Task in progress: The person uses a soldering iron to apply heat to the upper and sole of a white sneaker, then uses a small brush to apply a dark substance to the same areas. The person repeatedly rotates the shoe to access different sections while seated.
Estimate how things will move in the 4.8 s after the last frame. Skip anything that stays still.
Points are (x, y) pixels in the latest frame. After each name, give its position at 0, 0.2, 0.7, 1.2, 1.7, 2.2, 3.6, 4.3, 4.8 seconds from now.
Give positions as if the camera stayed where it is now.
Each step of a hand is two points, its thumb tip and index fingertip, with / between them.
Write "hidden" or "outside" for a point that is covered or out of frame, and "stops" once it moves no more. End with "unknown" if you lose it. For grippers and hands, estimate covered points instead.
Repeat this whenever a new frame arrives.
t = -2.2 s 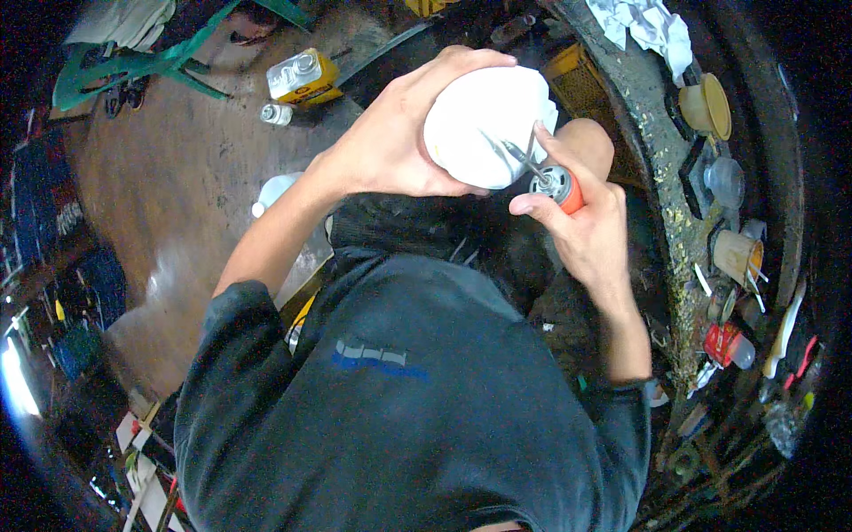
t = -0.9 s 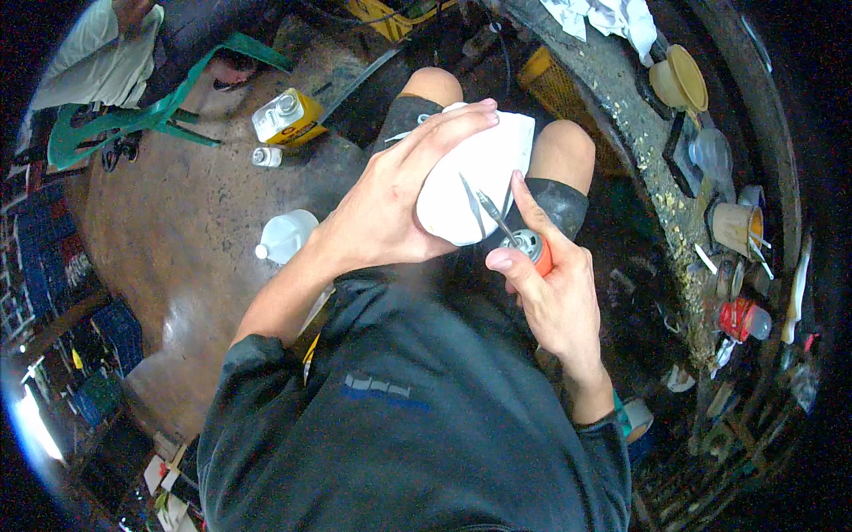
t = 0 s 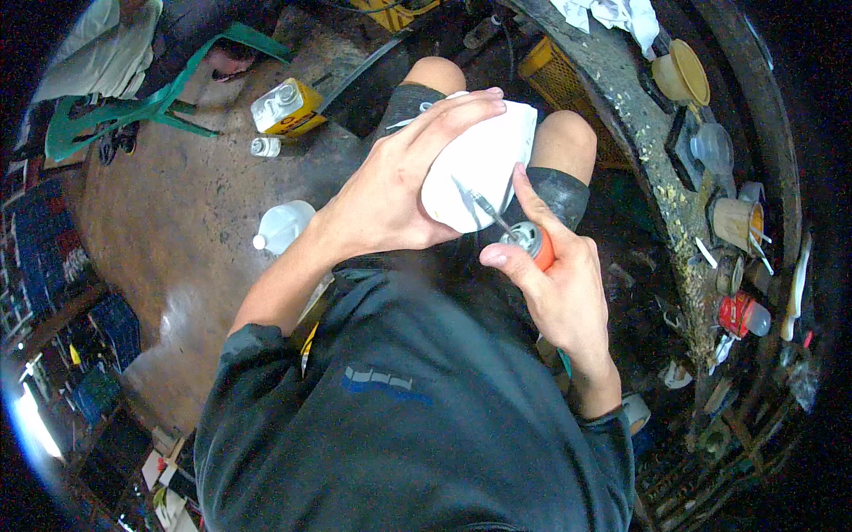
white sneaker: (478, 162) (479, 164) (481, 165) (480, 167) (479, 165) (480, 165) (449, 134) (457, 139) (438, 120)
orange handheld rotary tool with metal tip: (531, 245) (538, 242) (535, 245) (536, 245) (537, 241) (529, 243) (552, 165) stops
left hand: (469, 213)/(506, 105) (470, 213)/(507, 107) (471, 214)/(509, 110) (471, 216)/(509, 113) (468, 216)/(508, 111) (472, 215)/(507, 111) (448, 202)/(427, 73) (453, 209)/(436, 79) (435, 189)/(394, 52)
right hand: (479, 248)/(519, 170) (481, 251)/(522, 179) (480, 253)/(518, 182) (493, 237)/(516, 178) (488, 241)/(517, 184) (486, 240)/(514, 179) (548, 107)/(543, 138) (549, 112)/(545, 141) (548, 118)/(542, 136)

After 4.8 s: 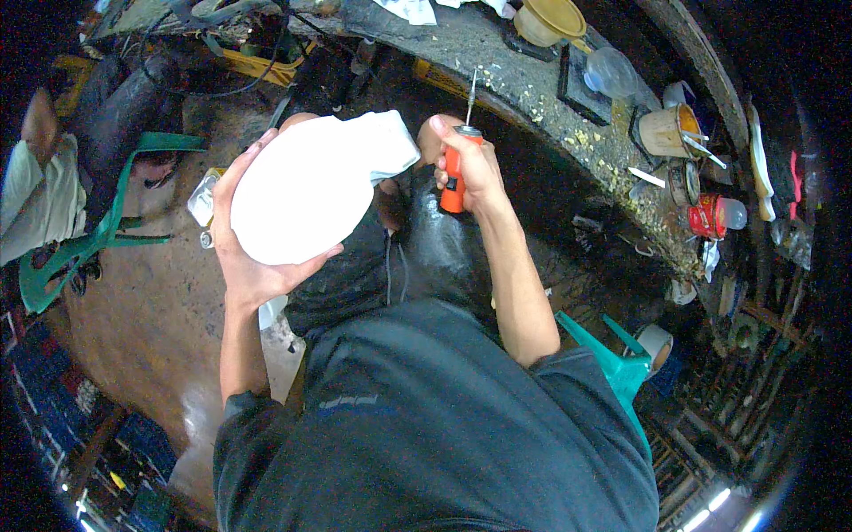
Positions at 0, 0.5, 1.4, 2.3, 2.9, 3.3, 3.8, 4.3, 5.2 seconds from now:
white sneaker: (313, 186) (301, 174) (325, 189) (353, 192) (354, 195) (354, 194) (359, 183) (370, 183) (378, 187)
orange handheld rotary tool with metal tip: (459, 168) (458, 170) (432, 222) (443, 215) (430, 226) (433, 225) (466, 198) (457, 190) (498, 202)
left hand: (337, 244)/(253, 145) (318, 232)/(232, 142) (284, 240)/(315, 101) (246, 145)/(353, 112) (249, 138)/(362, 116) (247, 132)/(363, 113) (247, 109)/(379, 95) (273, 96)/(396, 93) (371, 29)/(432, 80)
right hand: (432, 122)/(438, 138) (434, 128)/(441, 147) (390, 229)/(400, 171) (381, 218)/(425, 175) (368, 262)/(420, 172) (388, 266)/(424, 176) (404, 228)/(438, 161) (400, 225)/(441, 158) (448, 216)/(454, 128)

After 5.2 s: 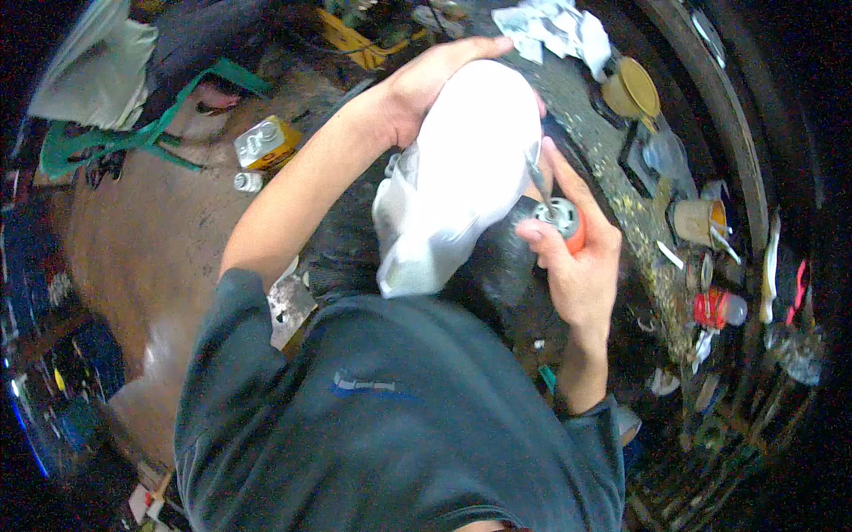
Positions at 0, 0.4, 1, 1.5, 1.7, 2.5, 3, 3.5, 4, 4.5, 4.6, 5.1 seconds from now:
white sneaker: (457, 180) (477, 229) stops
orange handheld rotary tool with metal tip: (562, 223) (573, 242) (579, 243) (572, 248) (571, 250) (562, 264) (560, 266) (558, 264) (562, 262) (557, 271) (560, 269) (564, 268)
left hand: (503, 46)/(534, 109) (567, 146)/(564, 180) (570, 156)/(564, 187) (571, 159)/(563, 188) (574, 162)/(568, 191) (577, 163)/(569, 195) (578, 159)/(573, 189) (577, 159)/(570, 190) (578, 156)/(572, 188) (577, 154)/(569, 187) (577, 153)/(569, 186) (575, 146)/(570, 182)
right hand: (518, 222)/(543, 152) (544, 224)/(565, 204) (551, 225)/(572, 200) (540, 244)/(566, 208) (538, 250)/(567, 208) (525, 271)/(566, 211) (523, 266)/(563, 210) (519, 264)/(563, 211) (523, 258)/(563, 210) (521, 268)/(559, 217) (522, 267)/(561, 216) (527, 262)/(562, 212)

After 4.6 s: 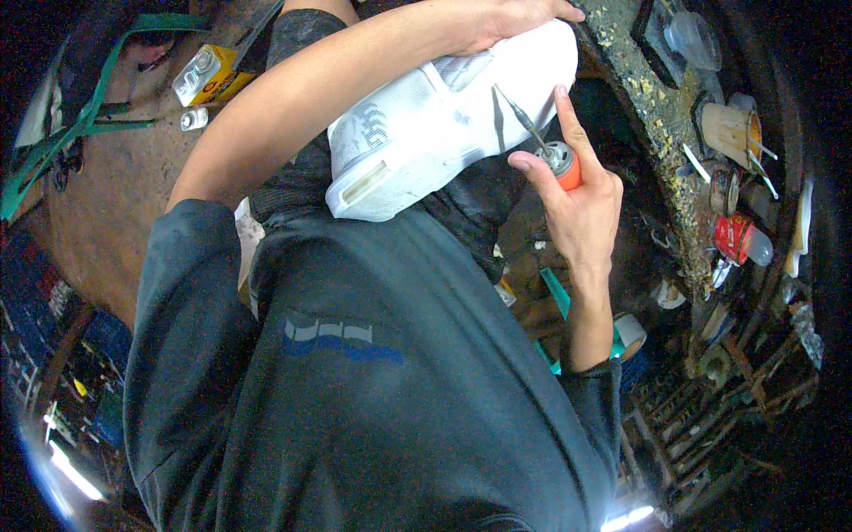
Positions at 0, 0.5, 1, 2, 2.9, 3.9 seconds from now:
white sneaker: (446, 121) (447, 119) (438, 115) (309, 149) (306, 140) hidden
orange handheld rotary tool with metal tip: (560, 165) (567, 164) (549, 148) (452, 135) (436, 130) (430, 147)
left hand: (574, 19)/(567, 58) (572, 11)/(568, 54) (447, 72)/(436, 79) (295, 270)/(239, 153) (294, 238)/(236, 163) unknown
right hand: (507, 161)/(558, 95) (514, 155)/(560, 89) (502, 133)/(548, 81) (414, 98)/(414, 102) (378, 135)/(413, 82) (375, 156)/(407, 82)

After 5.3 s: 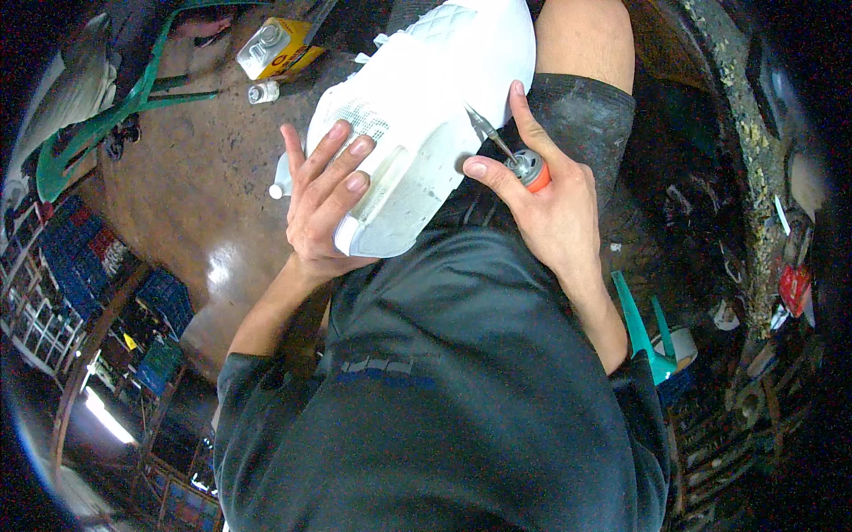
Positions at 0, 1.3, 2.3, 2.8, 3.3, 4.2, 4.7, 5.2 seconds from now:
white sneaker: (423, 117) (423, 118) (398, 107) (374, 110) (351, 77) (512, 94) (330, 69) (395, 71)
orange handheld rotary tool with metal tip: (530, 170) (502, 200) (573, 175) (560, 171) (562, 177) (607, 177) (608, 173) (597, 202)
left hand: (408, 213)/(363, 171) (415, 209)/(367, 169) (380, 213)/(276, 120) (314, 200)/(263, 72) (158, 101)/(216, 22) unknown
right hand: (461, 167)/(510, 92) (430, 206)/(496, 111) (507, 162)/(553, 107) (506, 174)/(533, 93) (499, 173)/(535, 93) (562, 152)/(583, 134) (560, 149)/(574, 130) (575, 156)/(579, 131)

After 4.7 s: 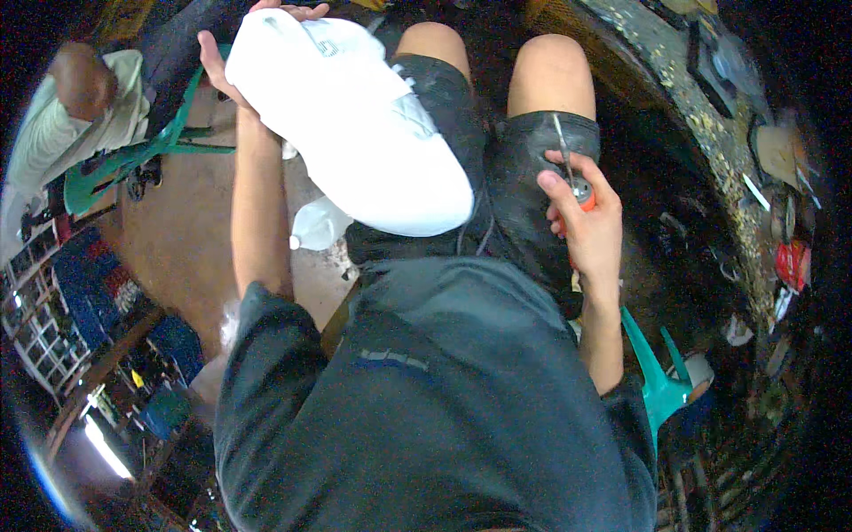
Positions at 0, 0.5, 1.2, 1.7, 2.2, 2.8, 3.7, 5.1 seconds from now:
white sneaker: (349, 122) (396, 123) (430, 170) (465, 172) (480, 232) (480, 232) (480, 232) (435, 169)
orange handheld rotary tool with metal tip: (580, 194) (574, 221) (589, 162) (625, 177) (604, 174) (561, 180) (520, 192) (594, 206)
left hand: (198, 36)/(272, 2) (215, 109)/(285, 46) (360, 257)/(332, 180) (472, 111)/(461, 54) (597, 48)/(610, 55) (524, 23)/(546, 30) (476, 22)/(511, 35) (529, 73)/(503, 68)
right hand: (535, 179)/(548, 164) (547, 182)/(552, 164) (592, 99)/(563, 98) (583, 141)/(611, 117) (571, 214)/(638, 99) (527, 213)/(603, 93) (490, 231)/(560, 111) (544, 190)/(587, 204)

